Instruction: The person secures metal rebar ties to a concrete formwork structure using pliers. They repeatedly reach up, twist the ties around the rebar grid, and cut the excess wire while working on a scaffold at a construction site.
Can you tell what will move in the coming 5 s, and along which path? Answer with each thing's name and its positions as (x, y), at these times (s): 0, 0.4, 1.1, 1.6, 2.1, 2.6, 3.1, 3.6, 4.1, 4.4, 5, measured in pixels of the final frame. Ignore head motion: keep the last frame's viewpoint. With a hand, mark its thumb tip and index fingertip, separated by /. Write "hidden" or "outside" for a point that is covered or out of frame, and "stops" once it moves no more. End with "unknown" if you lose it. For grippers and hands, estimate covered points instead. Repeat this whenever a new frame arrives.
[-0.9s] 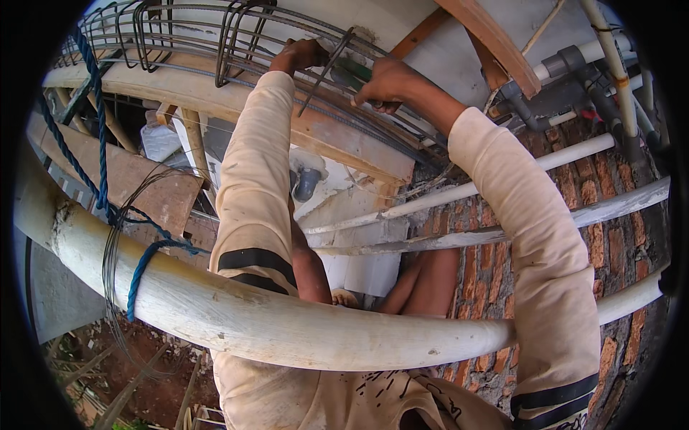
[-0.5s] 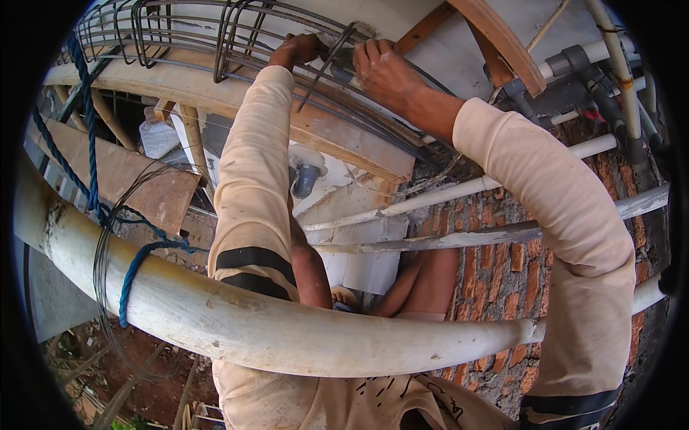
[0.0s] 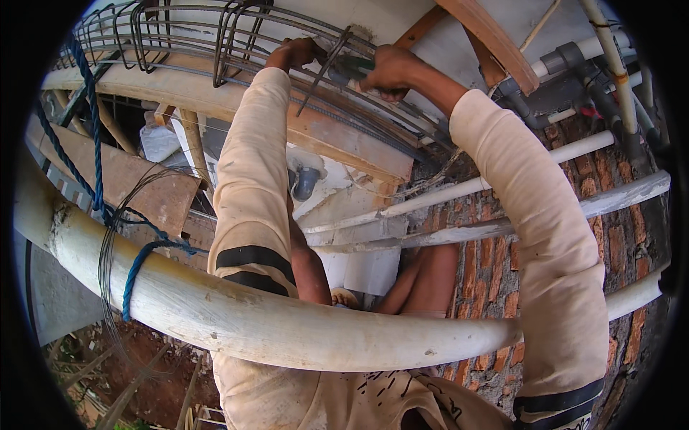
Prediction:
green-handled pliers: (351, 69) (342, 67) (344, 68) (379, 97) (305, 130) (525, 316) (257, 396) (265, 373) (294, 356) (294, 354) (278, 360)
short piece of thin tie wire: hidden hidden hidden hidden hidden hidden (200, 412) (223, 390) (252, 376) (252, 374) (227, 408)
left hand: (305, 59)/(321, 55) (306, 58)/(320, 54) (302, 58)/(322, 55) (300, 49)/(307, 37) (241, 144)/(261, 122) (252, 212)/(243, 173) (210, 425)/(199, 400) (239, 395)/(244, 390) (255, 386)/(266, 392) (245, 386)/(257, 393) (214, 417)/(228, 428)
right hand: (365, 79)/(373, 84) (375, 75)/(363, 59) (360, 91)/(369, 85) (401, 98)/(389, 85) (367, 141)/(354, 115) (491, 339)/(511, 291) (298, 396)/(293, 379) (304, 382)/(287, 362) (330, 361)/(319, 349) (340, 350)/(321, 344) (318, 353)/(299, 349)

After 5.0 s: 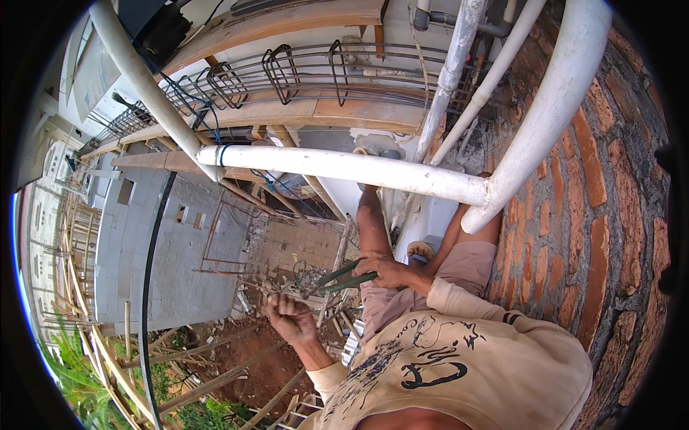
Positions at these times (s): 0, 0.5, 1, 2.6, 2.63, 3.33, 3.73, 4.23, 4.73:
green-handled pliers: (337, 281) (401, 208) (407, 232) hidden hidden hidden hidden (444, 195) (444, 195)
short piece of thin tie wire: (276, 292) (250, 319) (273, 309) hidden hidden hidden hidden (322, 276) (334, 268)
left hand: (265, 300)/(270, 307) (243, 321)/(249, 322) (270, 310)/(277, 310) (286, 306)/(294, 308) (287, 306)/(295, 308) (289, 307)/(297, 310) (289, 304)/(297, 305) (314, 277)/(326, 282) (327, 278)/(337, 282)
right hand: (373, 280)/(355, 273) (395, 236)/(400, 232) (406, 250)/(408, 247) (419, 213)/(427, 199) (414, 214)/(422, 200) (396, 198)/(402, 181) (397, 198)/(403, 181) (371, 223)/(370, 219) (337, 253)/(337, 251)

